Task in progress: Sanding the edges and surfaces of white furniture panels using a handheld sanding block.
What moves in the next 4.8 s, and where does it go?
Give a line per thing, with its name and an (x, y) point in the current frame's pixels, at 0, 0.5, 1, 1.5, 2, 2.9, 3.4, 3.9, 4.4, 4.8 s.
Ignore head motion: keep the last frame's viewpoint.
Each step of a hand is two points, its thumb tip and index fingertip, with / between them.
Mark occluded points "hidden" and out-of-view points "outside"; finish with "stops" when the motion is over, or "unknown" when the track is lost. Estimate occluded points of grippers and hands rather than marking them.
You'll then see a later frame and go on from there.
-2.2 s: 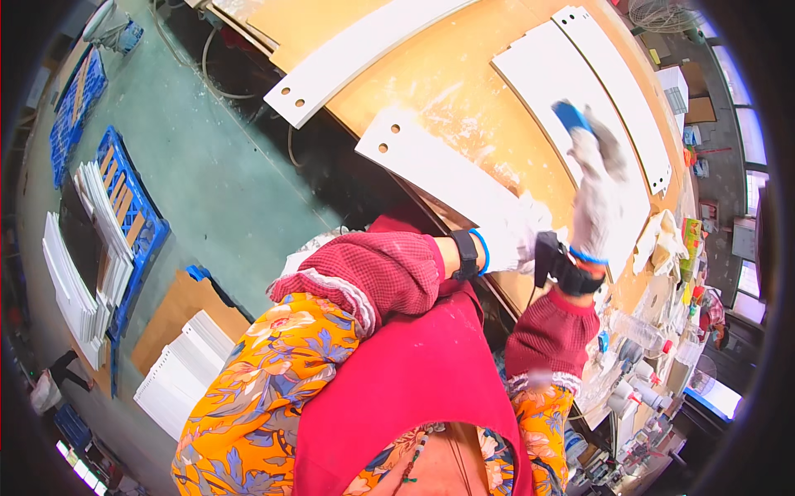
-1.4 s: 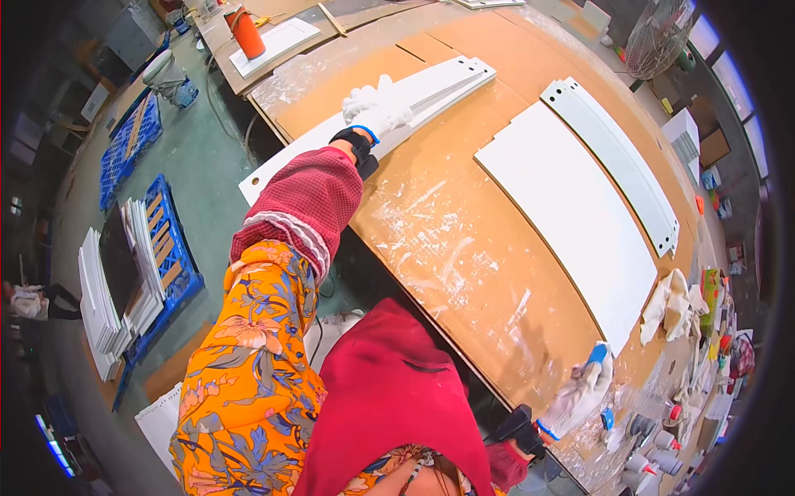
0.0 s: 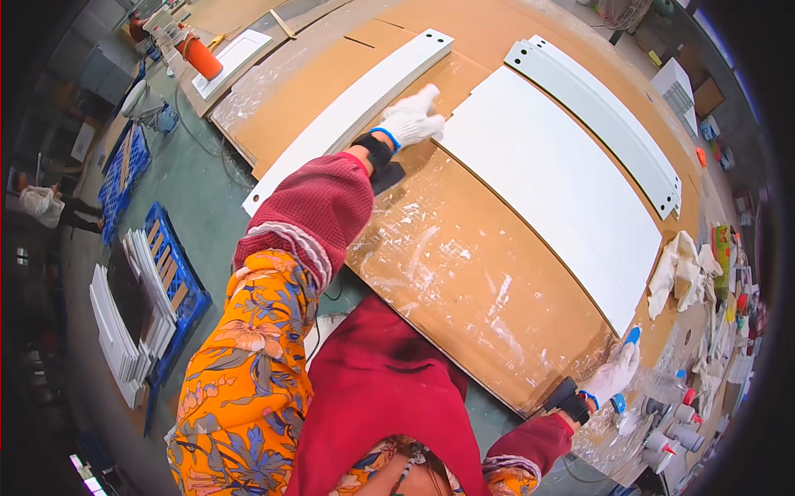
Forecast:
blue sanding block: (632, 336) (623, 319) (580, 381) (569, 408) (563, 410) (600, 384) (578, 399) stops
long white panel with holes: (547, 218) (542, 210) (477, 271) (469, 309) (464, 315) (493, 296) (485, 305) (480, 303) (479, 307) (479, 312)
left hand: (440, 121)/(433, 101) (449, 129)/(447, 121) (385, 204)/(387, 185) (408, 301)/(416, 257) (431, 335)/(471, 298) (478, 306)/(493, 279) (487, 345)/(520, 308) (492, 343)/(520, 305) (489, 348)/(517, 310) (486, 352)/(514, 316)
right hand: (634, 348)/(636, 340) (627, 327)/(628, 316) (587, 385)/(590, 375) (571, 412)/(577, 400) (567, 417)/(574, 405) (599, 397)/(604, 383) (579, 410)/(586, 400) (577, 408)/(584, 396) (575, 411)/(582, 398) (573, 413)/(581, 399)

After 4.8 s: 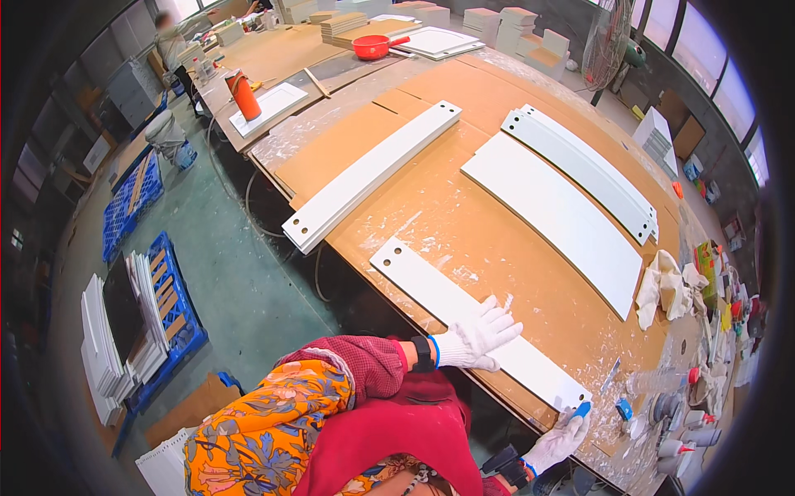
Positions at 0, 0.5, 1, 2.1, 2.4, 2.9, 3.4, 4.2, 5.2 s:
blue sanding block: (581, 410) (580, 415) (579, 413) (577, 411) (577, 409) (575, 407) (573, 421) (562, 450) (564, 444)
long white panel with holes: (487, 329) (484, 331) (484, 332) (483, 333) (481, 331) (483, 335) (491, 343) (498, 353) (500, 352)
left hand: (495, 365)/(518, 326) (491, 371)/(516, 332) (487, 374)/(514, 336) (482, 381)/(514, 339) (482, 379)/(512, 338) (480, 377)/(514, 338) stops
right hand: (582, 421)/(587, 409) (581, 424)/(586, 413) (579, 421)/(584, 409) (577, 421)/(581, 410) (578, 418)/(583, 406) (574, 418)/(579, 408) (570, 433)/(578, 426) (560, 460)/(570, 457) (563, 452)/(573, 450)

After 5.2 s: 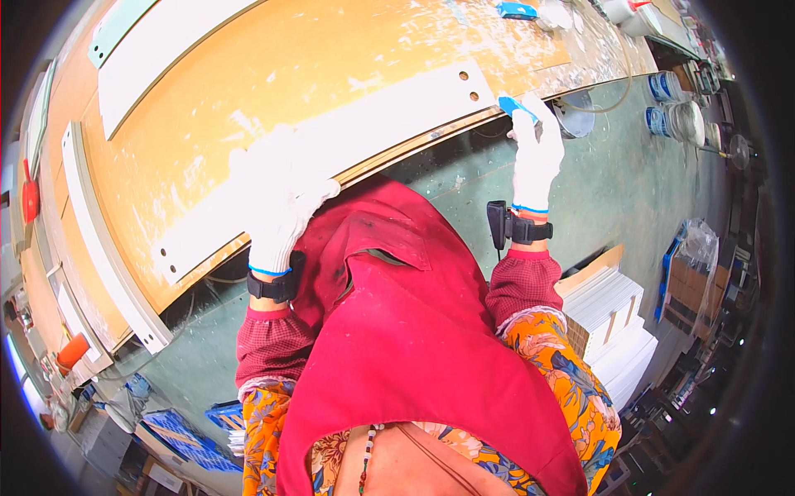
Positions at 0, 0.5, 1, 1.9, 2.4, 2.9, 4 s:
blue sanding block: (512, 107) (499, 87) (223, 188) (168, 282) (169, 277) (150, 246) (147, 233)
long white panel with holes: (311, 151) (287, 176) (276, 174) (286, 160) (295, 153) (285, 144) (288, 145)
left hand: (331, 190)/(290, 133) (324, 170)/(313, 153) (278, 151)/(287, 129) (282, 164)/(284, 131) (294, 149)/(293, 123) (321, 144)/(319, 112) (361, 159)/(352, 124)
right hand: (521, 115)/(529, 101) (512, 95)/(508, 79) (229, 192)/(215, 163) (170, 281)/(155, 275) (175, 274)/(157, 271) (154, 249)/(137, 234) (148, 234)/(138, 221)

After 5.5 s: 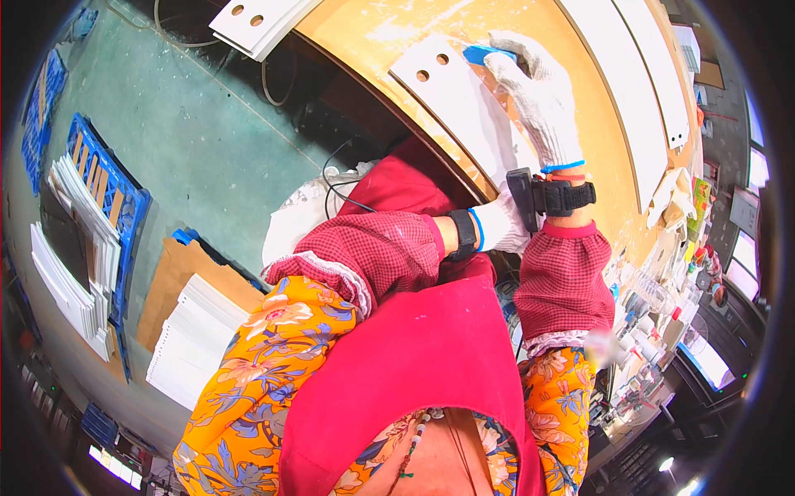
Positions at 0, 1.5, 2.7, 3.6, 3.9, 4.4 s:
blue sanding block: (486, 56) (446, 71) (475, 133) (624, 208) (615, 292) (567, 204)
long white panel with holes: (515, 174) (517, 176) (525, 176) (525, 193) (516, 185) (511, 199)
left hand: (548, 227)/(547, 219) (541, 226)/(553, 215) (545, 210)/(556, 213) (549, 245)/(562, 232) (512, 251)/(529, 234) (506, 229)/(529, 187)
right hand: (495, 59)/(494, 44) (457, 83)/(452, 50) (485, 152)/(482, 119) (619, 219)/(631, 198) (617, 303)/(625, 291) (569, 222)/(576, 206)

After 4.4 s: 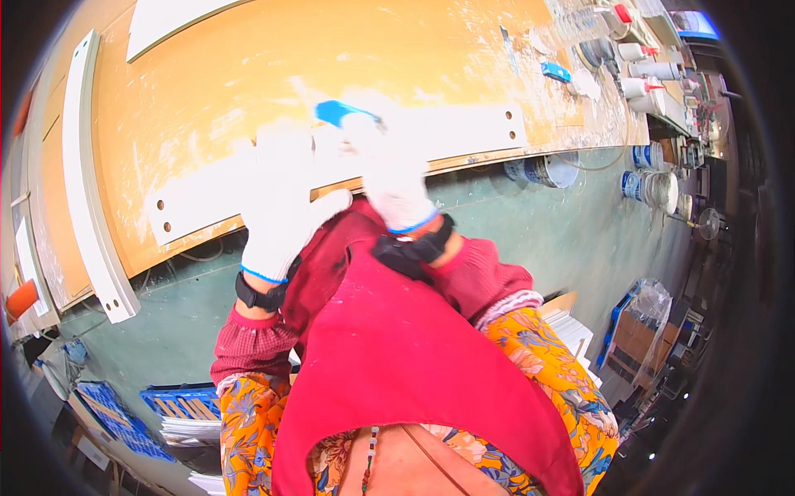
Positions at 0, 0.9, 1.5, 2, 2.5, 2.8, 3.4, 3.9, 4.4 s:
blue sanding block: (338, 114) (584, 149) (456, 86) (461, 91) (415, 109) (510, 171) (516, 182) (472, 130) (485, 126)
long white panel with holes: (335, 155) (336, 151) (333, 149) (333, 153) (353, 139) (318, 128) (316, 139) (81, 290) (70, 169)
left hand: (342, 192)/(309, 147) (290, 296)/(268, 279) (342, 187)/(320, 140) (361, 257)/(376, 222) (291, 219)/(272, 182) (304, 167)/(316, 103) (291, 197)/(266, 132) (107, 281)/(57, 281) (85, 154)/(60, 167)
right hand: (355, 125)/(356, 97) (578, 157)/(582, 146) (451, 111)/(453, 100) (460, 126)/(471, 103) (428, 122)/(429, 105) (514, 182)/(519, 165) (520, 198)/(523, 176) (489, 141)/(486, 118) (497, 138)/(498, 119)

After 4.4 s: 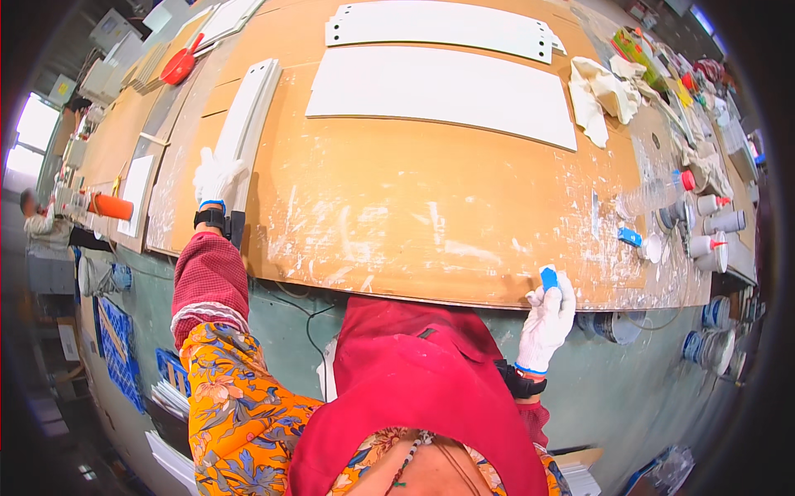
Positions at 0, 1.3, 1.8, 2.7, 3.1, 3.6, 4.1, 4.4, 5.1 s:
blue sanding block: (549, 279) (585, 143) (582, 187) (581, 321) (579, 317) (581, 318) (585, 313) (593, 278) (600, 279)
long white panel with holes: (447, 105) (454, 109) (455, 147) (461, 261) (467, 264) (464, 264) (462, 260) (456, 254) (430, 255)
left hand: (241, 165)/(213, 158) (308, 111)/(283, 95) (313, 140)/(290, 125) (459, 287)/(461, 246) (459, 283)/(467, 240) (456, 282)/(462, 238) (445, 281)/(445, 230) (422, 280)/(421, 225) (434, 280)/(431, 252)
right hand: (554, 290)/(561, 274) (595, 149)/(591, 143) (583, 198)/(585, 190) (582, 329)/(596, 320) (577, 325)/(593, 319) (578, 324)/(592, 318) (583, 321)/(596, 314) (594, 290)/(604, 284) (604, 282)/(605, 270)

